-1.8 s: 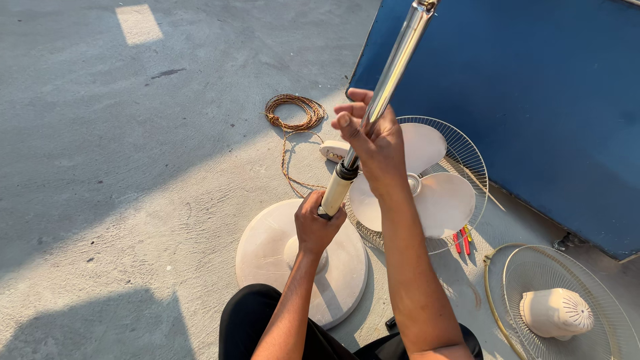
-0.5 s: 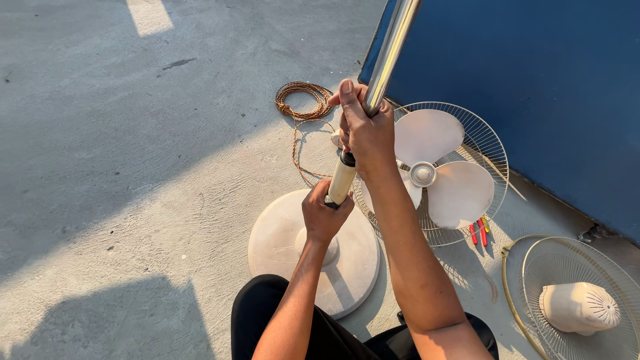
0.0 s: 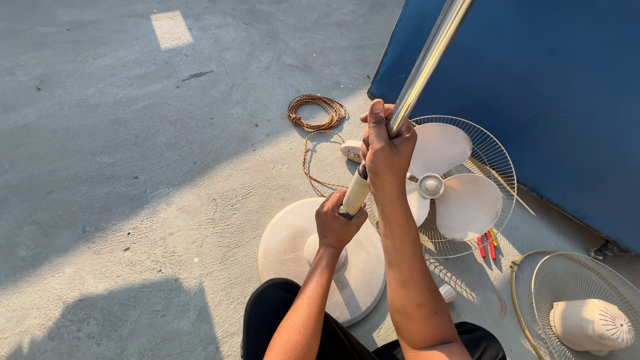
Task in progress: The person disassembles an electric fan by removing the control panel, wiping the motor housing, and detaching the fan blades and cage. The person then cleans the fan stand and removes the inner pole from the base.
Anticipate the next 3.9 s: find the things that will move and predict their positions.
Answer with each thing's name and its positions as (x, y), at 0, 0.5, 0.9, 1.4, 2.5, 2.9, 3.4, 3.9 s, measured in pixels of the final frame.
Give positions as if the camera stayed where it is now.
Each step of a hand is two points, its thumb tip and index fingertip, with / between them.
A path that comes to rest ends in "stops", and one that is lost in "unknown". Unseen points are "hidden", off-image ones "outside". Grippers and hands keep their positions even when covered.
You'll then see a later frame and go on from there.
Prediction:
striped navy and cream cloth: (345, 213) (343, 216) (336, 222) (318, 227) (385, 209) (353, 179) (363, 166) (367, 164)
chrome inner pole: (425, 66) (411, 75) (365, 136) stops
left hand: (362, 204)/(353, 194) (362, 207)/(351, 198) (358, 212)/(345, 205) (300, 198)/(303, 207) (348, 219)/(337, 206) (346, 213)/(341, 190) (354, 210)/(344, 184) (355, 210)/(343, 185)
right hand: (377, 102)/(366, 119) (367, 142)/(381, 109) (400, 232)/(399, 240) (455, 271)/(461, 271) (384, 215)/(393, 202) (335, 190)/(344, 174) (367, 180)/(370, 159) (359, 174)/(345, 152)

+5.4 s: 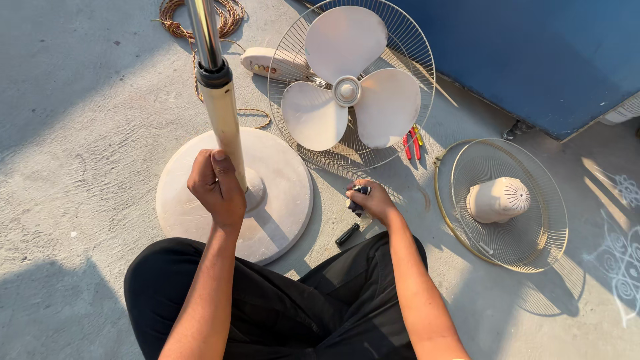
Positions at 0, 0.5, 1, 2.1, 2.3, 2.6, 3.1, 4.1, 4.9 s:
striped navy and cream cloth: (357, 199) (395, 206) (377, 192) (356, 201) (353, 200) (344, 198) (374, 174) (357, 182) (339, 182)
small white plastic collar: (374, 196) (374, 196) (365, 174) (340, 175) (340, 171) (334, 167) (321, 169) (337, 178) (329, 174)
left hand: (225, 148)/(230, 170) (316, 222)/(307, 204) (332, 208)/(325, 175) (346, 189)/(338, 159) (343, 184)/(334, 150) (332, 178)/(329, 150) (335, 178)/(320, 162) (342, 185)/(336, 166) (326, 174)/(336, 172)
right hand: (352, 193)/(355, 191) (383, 195)/(391, 189) (376, 173)/(372, 176) (358, 174)/(349, 168) (355, 172)/(347, 167) (349, 171)/(338, 165) (396, 157)/(380, 159) (365, 161)/(357, 163) (339, 173)/(331, 162)

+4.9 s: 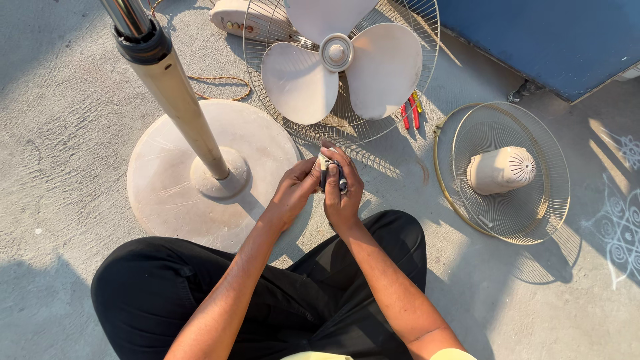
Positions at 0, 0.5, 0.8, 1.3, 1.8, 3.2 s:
striped navy and cream cloth: (333, 175) (349, 165) (355, 161) (306, 193) (310, 177) (341, 186)
small white plastic collar: (322, 163) (326, 169) (308, 156) (303, 156) (299, 155) (299, 164)
left hand: (318, 164)/(330, 159) (308, 155)/(329, 152) (289, 148)/(306, 153) (300, 152)/(298, 153) (300, 155)/(300, 149) (295, 160)/(287, 147)
right hand: (333, 165)/(324, 151) (371, 150)/(352, 149) (355, 160)/(360, 147) (308, 178)/(306, 167) (304, 179)/(307, 167) (330, 165)/(344, 148)

